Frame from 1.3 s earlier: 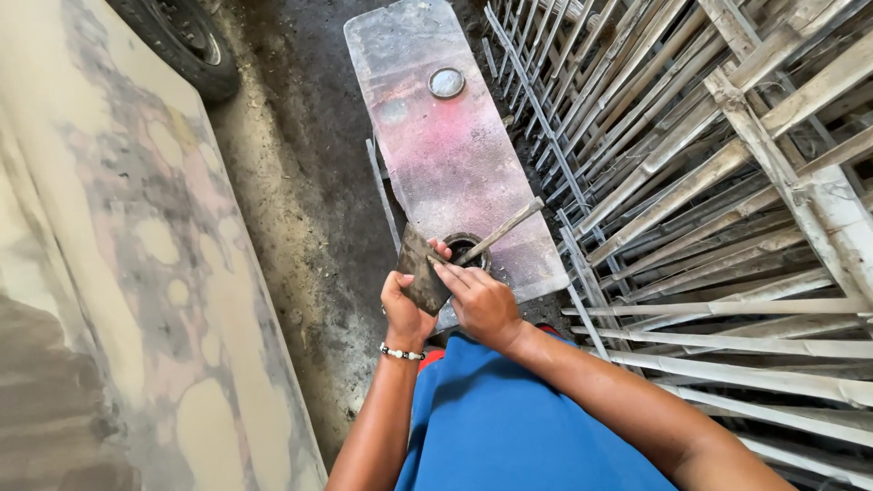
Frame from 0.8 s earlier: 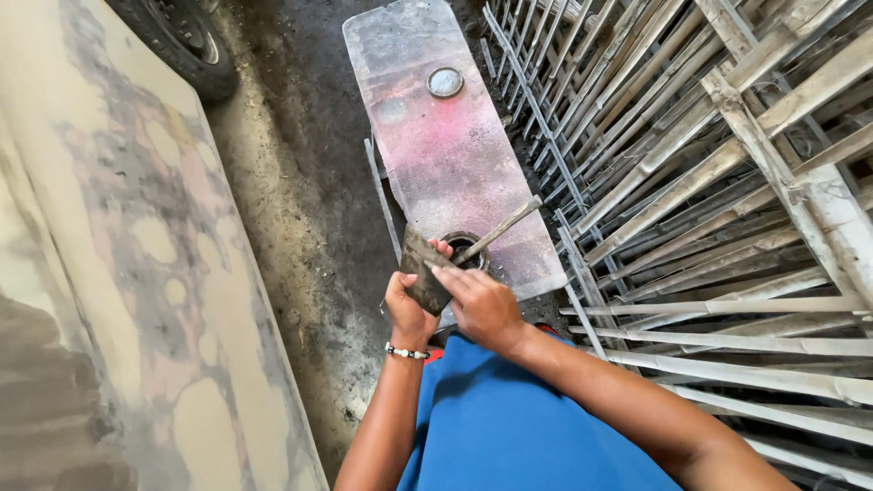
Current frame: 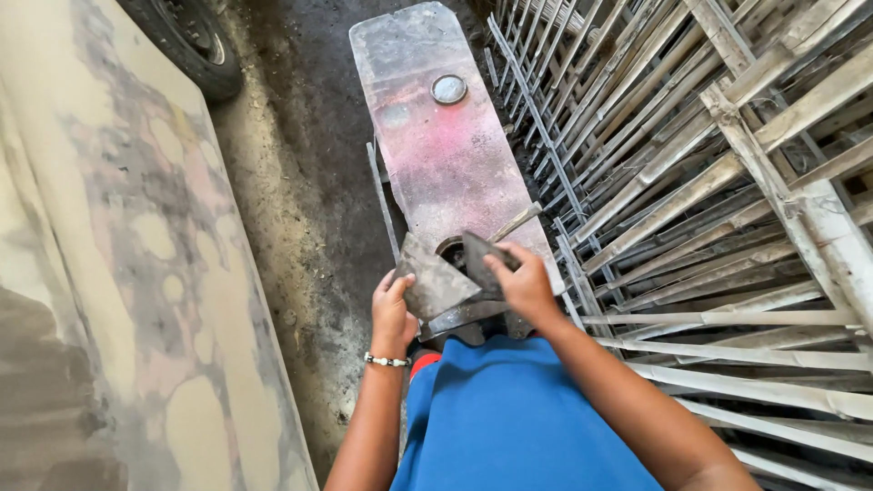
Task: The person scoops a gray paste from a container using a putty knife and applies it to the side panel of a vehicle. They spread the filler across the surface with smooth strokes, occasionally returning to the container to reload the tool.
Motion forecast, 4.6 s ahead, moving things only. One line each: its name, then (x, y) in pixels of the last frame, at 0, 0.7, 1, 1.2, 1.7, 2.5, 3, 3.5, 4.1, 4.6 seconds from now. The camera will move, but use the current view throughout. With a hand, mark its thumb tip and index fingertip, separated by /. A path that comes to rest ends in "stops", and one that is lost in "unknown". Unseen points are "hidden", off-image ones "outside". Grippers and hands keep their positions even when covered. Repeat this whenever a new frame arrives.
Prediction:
flat metal putty scraper: (434, 280) (475, 332) (476, 316) (462, 304) (451, 291) (439, 305) (427, 298) (405, 275) (433, 299) (436, 276)
flat metal putty scraper: (484, 263) (485, 311) (486, 327) (486, 339) (492, 334) (494, 314) (495, 302) (497, 268) (488, 298) (480, 322)
left hand: (410, 279)/(412, 263) (466, 323)/(465, 312) (461, 305)/(455, 297) (447, 296)/(443, 291) (431, 289)/(431, 281) (416, 284)/(411, 270) (413, 291)/(407, 290) (402, 290)/(404, 281) (433, 316)/(429, 300) (437, 325)/(441, 311)
right hand: (488, 259)/(487, 253) (495, 240)/(472, 271) (485, 259)/(471, 280) (478, 270)/(463, 288) (489, 292)/(492, 308) (475, 278)/(473, 264) (500, 285)/(506, 282) (509, 285)/(510, 269) (469, 300)/(461, 281) (483, 287)/(474, 279)

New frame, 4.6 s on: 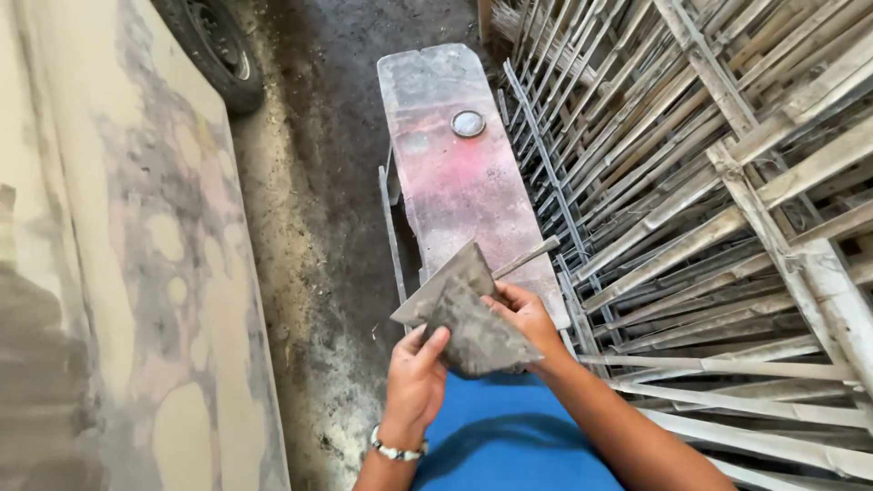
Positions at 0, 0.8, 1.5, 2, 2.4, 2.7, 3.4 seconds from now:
flat metal putty scraper: (445, 285) (435, 298) (422, 327) (447, 307) (431, 299) (428, 310) (419, 310)
flat metal putty scraper: (482, 336) (484, 314) (537, 398) (505, 331) (491, 332) (480, 332) (456, 333)
left hand: (441, 331)/(446, 319) (439, 322)/(409, 294) (393, 317)/(417, 292) (437, 337)/(460, 276) (415, 305)/(438, 260) (417, 319)/(440, 274) (397, 312)/(435, 276)
right hand: (487, 301)/(479, 294) (507, 323)/(505, 309) (535, 370)/(515, 345) (517, 335)/(503, 305) (466, 368)/(439, 330) (466, 345)/(440, 306) (484, 346)/(452, 313)

